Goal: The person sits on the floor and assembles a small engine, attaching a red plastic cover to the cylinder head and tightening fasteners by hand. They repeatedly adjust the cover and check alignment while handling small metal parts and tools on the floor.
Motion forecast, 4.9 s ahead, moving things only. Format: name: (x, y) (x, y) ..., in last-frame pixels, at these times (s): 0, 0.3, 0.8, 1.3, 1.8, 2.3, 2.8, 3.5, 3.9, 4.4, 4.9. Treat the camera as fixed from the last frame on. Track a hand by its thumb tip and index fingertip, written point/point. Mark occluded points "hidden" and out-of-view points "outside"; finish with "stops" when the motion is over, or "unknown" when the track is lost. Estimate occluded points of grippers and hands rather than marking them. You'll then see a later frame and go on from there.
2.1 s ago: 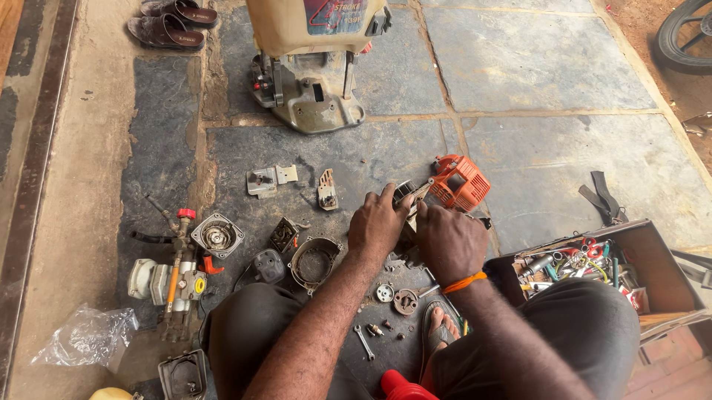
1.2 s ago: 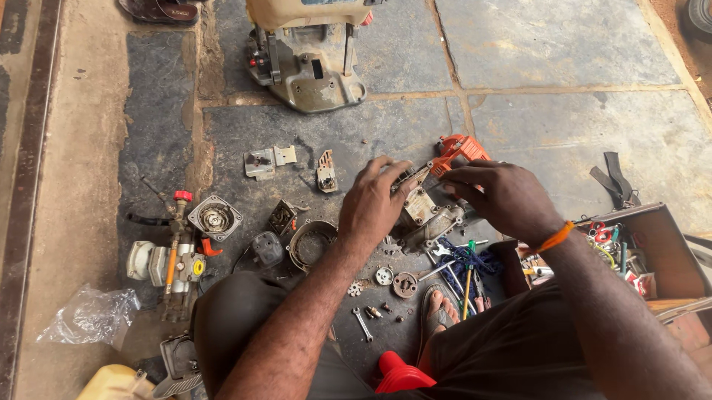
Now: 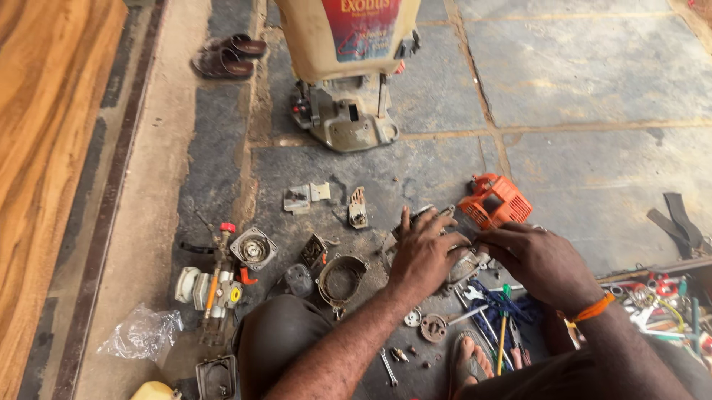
left hand: (465, 259)/(462, 247) (466, 259)/(463, 247) (459, 256)/(455, 248) (462, 256)/(456, 248) (464, 257)/(458, 247) (466, 257)/(459, 247) (467, 258)/(459, 247) (467, 250)/(456, 246) (435, 248)/(449, 236) (441, 248)/(447, 235) (450, 259)/(447, 239)
right hand: (484, 253)/(479, 239) (488, 254)/(480, 235) (488, 254)/(468, 233) (466, 244)/(459, 222) (479, 262)/(477, 240) (476, 228)/(484, 229) (487, 247)/(484, 225) (476, 250)/(477, 235) (480, 251)/(476, 236) (475, 225)/(487, 235) (481, 249)/(485, 231)

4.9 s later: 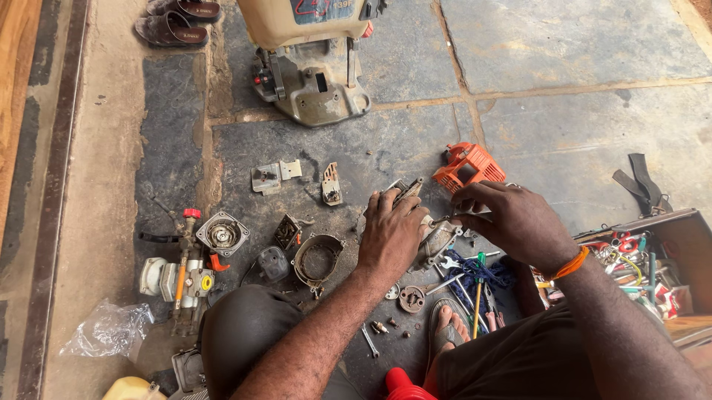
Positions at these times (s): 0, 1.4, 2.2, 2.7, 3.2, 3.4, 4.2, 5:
left hand: (426, 232)/(422, 212) (441, 228)/(433, 221) (440, 227)/(432, 217) stops
right hand: (456, 221)/(460, 202) (447, 201)/(456, 209) (443, 215)/(459, 220) (447, 226)/(453, 213) (449, 224)/(449, 190) (450, 216)/(460, 205) (442, 222)/(453, 210) (443, 213)/(460, 220)

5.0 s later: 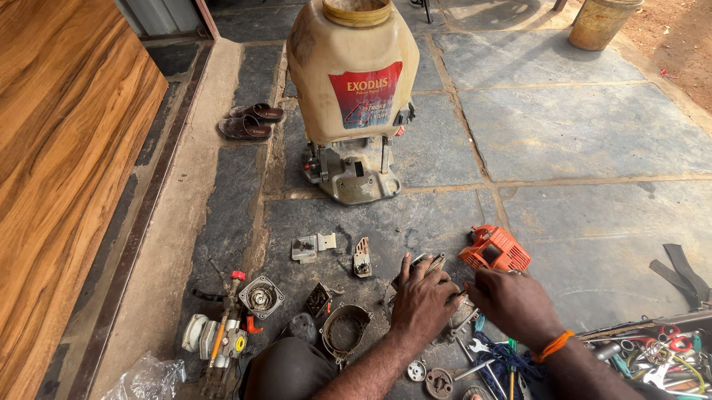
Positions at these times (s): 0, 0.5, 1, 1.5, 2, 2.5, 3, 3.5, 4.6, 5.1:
right hand: (467, 289)/(485, 298) (470, 302)/(467, 285) (465, 294)/(474, 291) (478, 297)/(478, 280) (471, 292)/(479, 277) (467, 294)/(483, 303) (470, 305)/(472, 285) (460, 288)/(479, 275) (468, 307)/(469, 276) (467, 278)/(483, 278)

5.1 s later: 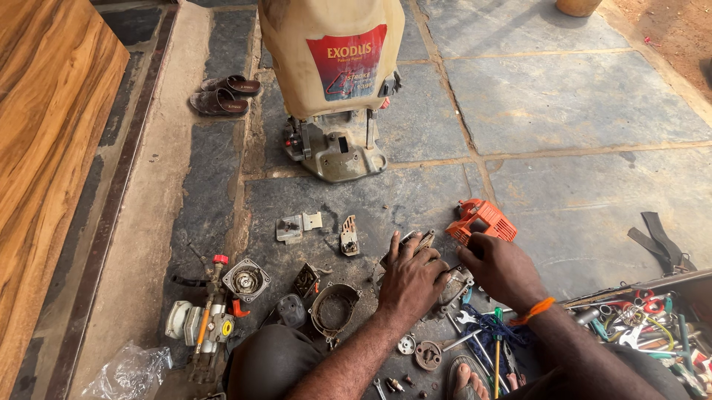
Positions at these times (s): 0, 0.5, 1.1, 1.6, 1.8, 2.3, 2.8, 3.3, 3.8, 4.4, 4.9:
left hand: (450, 278)/(441, 270) (449, 278)/(442, 269) (437, 279)/(439, 267) (433, 277)/(438, 264) (432, 278)/(436, 264) (431, 272)/(439, 265) (448, 282)/(443, 271) stops
right hand: (456, 253)/(471, 252) (463, 269)/(477, 264) (467, 282)/(457, 258) (458, 278)/(464, 266) (453, 262)/(471, 265) (468, 271)/(467, 254) (467, 268)/(474, 261) (453, 268)/(474, 274) (465, 277)/(455, 260) (441, 263)/(458, 258) (694, 209)/(555, 151)

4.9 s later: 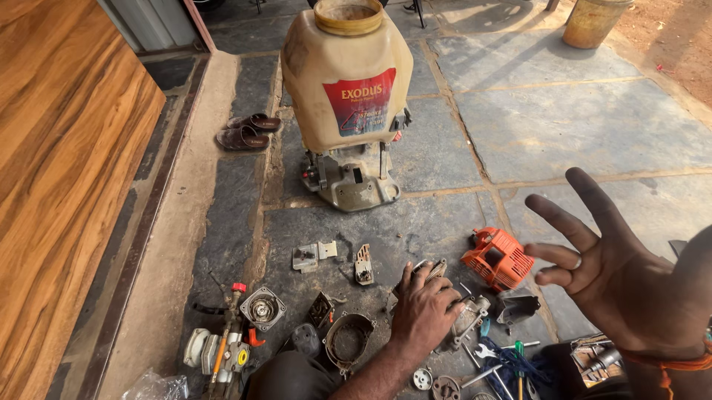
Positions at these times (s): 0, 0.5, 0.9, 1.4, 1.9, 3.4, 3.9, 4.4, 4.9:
left hand: (461, 310)/(453, 299) (460, 311)/(451, 303) (464, 309)/(456, 302) (466, 310)/(458, 303) (469, 308)/(456, 304) (446, 311)/(450, 279) (469, 302)/(451, 278) (460, 303)/(451, 273) (465, 296)/(455, 275)
right hand: (699, 240)/(560, 181) (463, 297)/(474, 279) (467, 298)/(483, 300) (463, 294)/(479, 302) (473, 293)/(487, 285) (482, 301)/(492, 294) (481, 292)/(494, 305) (480, 288)/(491, 302) (480, 285)/(491, 292)

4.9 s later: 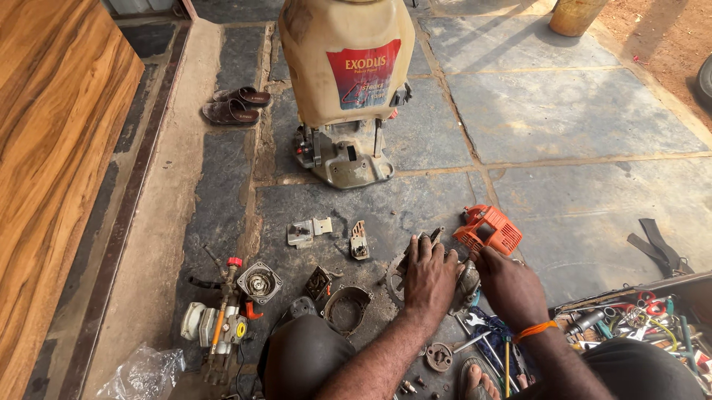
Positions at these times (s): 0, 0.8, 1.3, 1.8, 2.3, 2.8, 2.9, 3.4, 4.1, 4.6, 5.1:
small metal engine block: (462, 278) (461, 273) (447, 270) (447, 270) (447, 270) (447, 270) (450, 269) (448, 269) (450, 271) stops
teal T-handle wrench: (474, 300) hidden hidden hidden hidden (518, 237) (492, 251) (475, 263) (464, 264) (475, 266) (479, 270)
small metal hex key: hidden (454, 339) (444, 332) (434, 325) stops
left hand: (460, 268)/(449, 249) (466, 270)/(453, 247) (450, 238)/(434, 222) (395, 218)/(389, 219) (411, 216)/(402, 218) (447, 219)/(420, 211) (453, 223)/(424, 213) (449, 231)/(423, 221) (450, 232)/(436, 224) (454, 232)/(441, 224) (454, 228)/(442, 227)
right hand: (475, 256)/(485, 263) (446, 341)/(453, 345) (472, 316)/(473, 308) (463, 288)/(471, 287) (469, 272)/(474, 272) (533, 233)/(535, 222) (505, 245)/(503, 232) (499, 262)/(495, 244) (479, 258)/(477, 242) (484, 267)/(486, 224) (519, 292)/(485, 257)

